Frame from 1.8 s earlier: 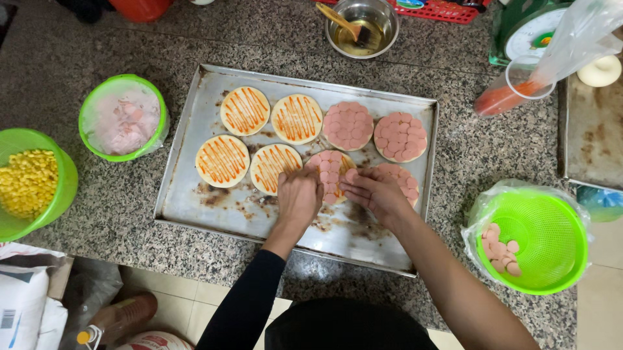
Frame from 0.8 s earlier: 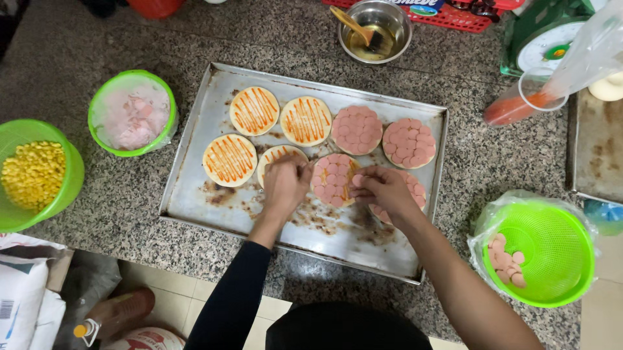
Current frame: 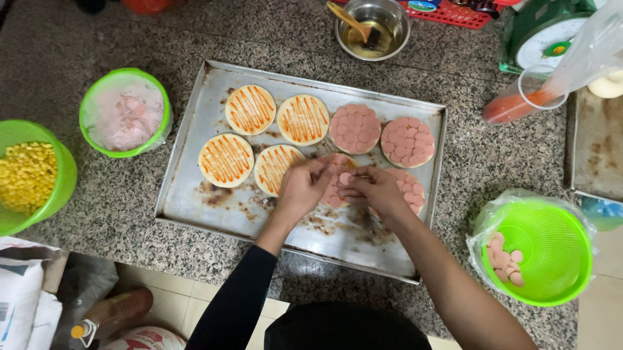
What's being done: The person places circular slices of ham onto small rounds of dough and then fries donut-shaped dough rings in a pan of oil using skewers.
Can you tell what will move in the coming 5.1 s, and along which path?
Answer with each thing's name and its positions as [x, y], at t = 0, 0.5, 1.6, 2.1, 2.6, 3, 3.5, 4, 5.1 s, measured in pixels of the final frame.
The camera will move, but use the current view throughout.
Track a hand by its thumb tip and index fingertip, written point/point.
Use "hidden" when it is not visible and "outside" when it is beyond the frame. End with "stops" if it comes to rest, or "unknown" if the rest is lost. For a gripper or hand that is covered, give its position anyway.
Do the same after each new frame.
left hand: [329, 173]/[330, 169] [311, 178]/[310, 178] [580, 332]/[598, 259] outside outside outside outside outside outside
right hand: [353, 179]/[349, 175] [354, 174]/[344, 179] outside/[570, 148] outside outside outside outside outside outside

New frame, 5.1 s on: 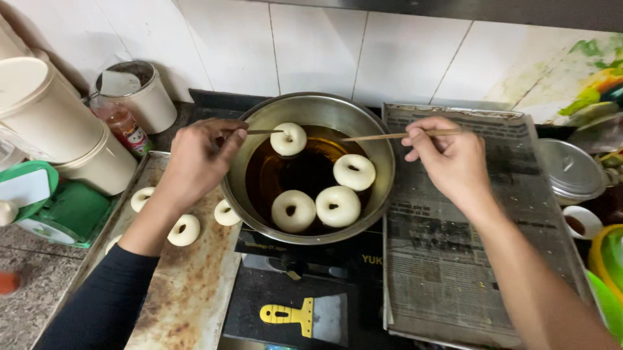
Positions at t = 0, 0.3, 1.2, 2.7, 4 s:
wooden skewer: [251, 131] [261, 140] [305, 164] [276, 151] [305, 145]
wooden skewer: [401, 135] [384, 126] [409, 165] [395, 144] [394, 156]
dough ring with a browned side: [354, 172] [354, 172] [357, 173] [338, 162] [342, 160]
pale dough ring: [288, 139] [292, 139] [269, 168] stops
left hand: [247, 137]/[246, 130] [251, 141]/[252, 135] [298, 159]/[302, 157] [270, 148]/[271, 143] [295, 139]/[299, 140]
right hand: [415, 130]/[409, 128] [391, 115]/[385, 116] [413, 153]/[417, 158] [403, 133]/[400, 143] [402, 142]/[394, 149]

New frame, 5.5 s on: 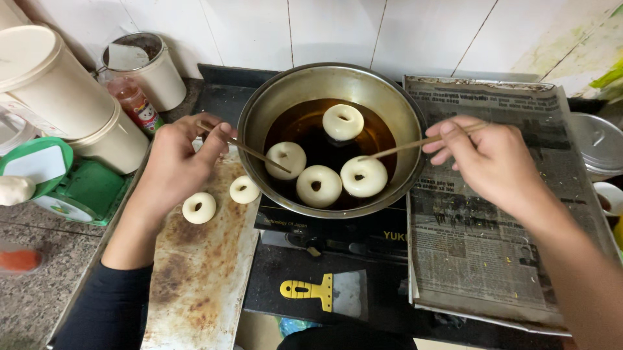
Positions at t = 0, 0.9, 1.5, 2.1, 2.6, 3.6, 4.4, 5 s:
wooden skewer: [243, 148] [329, 188] [410, 226] [493, 302] [491, 307] hidden hidden hidden
wooden skewer: [419, 144] [453, 110] [491, 194] [500, 301] [497, 308] hidden hidden hidden
pale dough ring: [285, 159] [288, 144] [288, 144] [288, 144] [288, 144] hidden hidden hidden
left hand: [227, 128]/[229, 133] [279, 133]/[283, 122] [414, 272]/[421, 240] outside/[495, 346] outside/[483, 345] outside outside outside
right hand: [443, 126]/[431, 143] [437, 105]/[423, 98] [498, 251]/[493, 219] outside/[492, 330] [536, 347]/[546, 307] outside outside/[10, 324] outside

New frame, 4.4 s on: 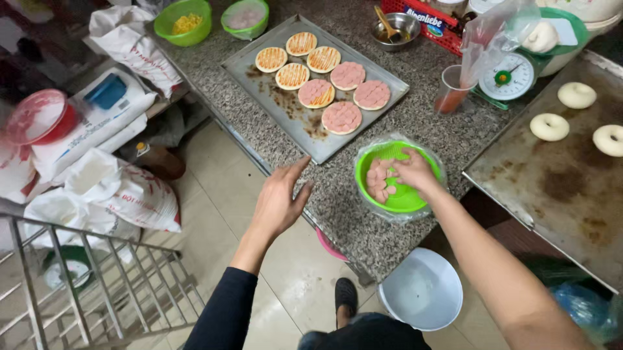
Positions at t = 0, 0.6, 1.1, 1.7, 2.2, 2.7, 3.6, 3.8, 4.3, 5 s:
handful of round ham slices: hidden [371, 182] [384, 193] [392, 197] [395, 195] [358, 144] [321, 109] [321, 107] [321, 105] [312, 97]
left hand: [310, 184]/[306, 156] [328, 134]/[337, 119] [321, 134]/[334, 130] [363, 180]/[364, 179] [373, 177]/[371, 175] [352, 128]/[361, 121] [297, 71]/[296, 73] [305, 80]/[306, 82] [309, 83]/[312, 77] [306, 74]/[307, 75]
right hand: [392, 162]/[400, 150] [370, 180]/[374, 171] [396, 189]/[386, 186] [397, 185]/[395, 185] [400, 183]/[398, 180] [360, 132]/[356, 136] [322, 104]/[321, 103] [322, 102]/[323, 103] [325, 100]/[323, 100] [317, 95]/[319, 93]

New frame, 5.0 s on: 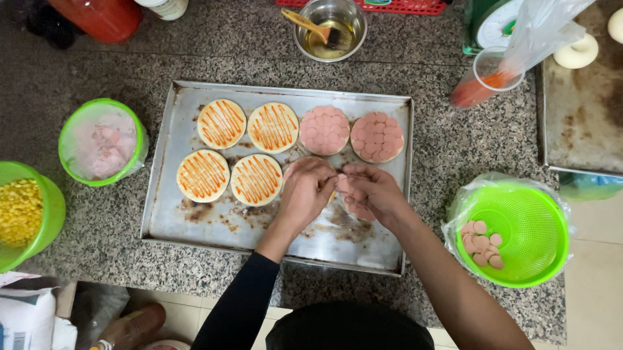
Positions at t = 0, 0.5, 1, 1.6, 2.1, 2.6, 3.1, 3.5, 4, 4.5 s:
handful of round ham slices: [346, 184] [345, 189] [362, 185] [361, 184] [351, 188] [351, 189] [363, 183] [362, 185] [355, 187] [369, 191]
left hand: [336, 181]/[335, 178] [329, 185]/[328, 184] [328, 175]/[325, 177] [325, 176]/[321, 176] [340, 186]/[346, 174] [341, 196]/[342, 188] [331, 180]/[328, 183] [330, 183]/[325, 184] [336, 178]/[332, 176] [318, 181]/[316, 181]
right hand: [352, 180]/[345, 170] [352, 186]/[346, 177] [360, 182]/[356, 172] [361, 180]/[355, 174] [358, 179]/[351, 175] [353, 181]/[351, 174] [363, 178]/[358, 172] [362, 180]/[356, 175] [364, 180]/[356, 176] [371, 187]/[360, 174]

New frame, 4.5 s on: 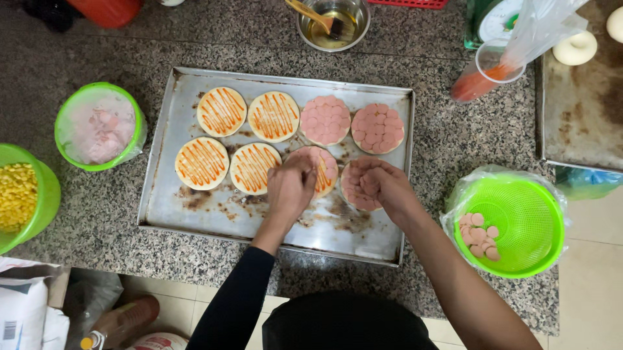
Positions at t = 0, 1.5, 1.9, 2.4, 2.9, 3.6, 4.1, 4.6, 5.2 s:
handful of round ham slices: [366, 182] [359, 182] [356, 181] [346, 179] [352, 176] [350, 178] [346, 174] [358, 183] [360, 177]
left hand: [316, 172]/[313, 171] [314, 178]/[311, 180] [318, 183]/[312, 174] [334, 176]/[328, 177] [308, 157]/[306, 155] [318, 160]/[312, 157] [335, 178]/[330, 170] [305, 156]/[300, 162] [317, 167]/[312, 157]
right hand: [368, 178]/[357, 165] [357, 172]/[348, 169] [349, 174]/[342, 173] [350, 171]/[343, 169] [354, 179]/[348, 164] [350, 171]/[344, 169] [351, 166]/[345, 167] [359, 170]/[354, 165] [357, 168]/[359, 155]

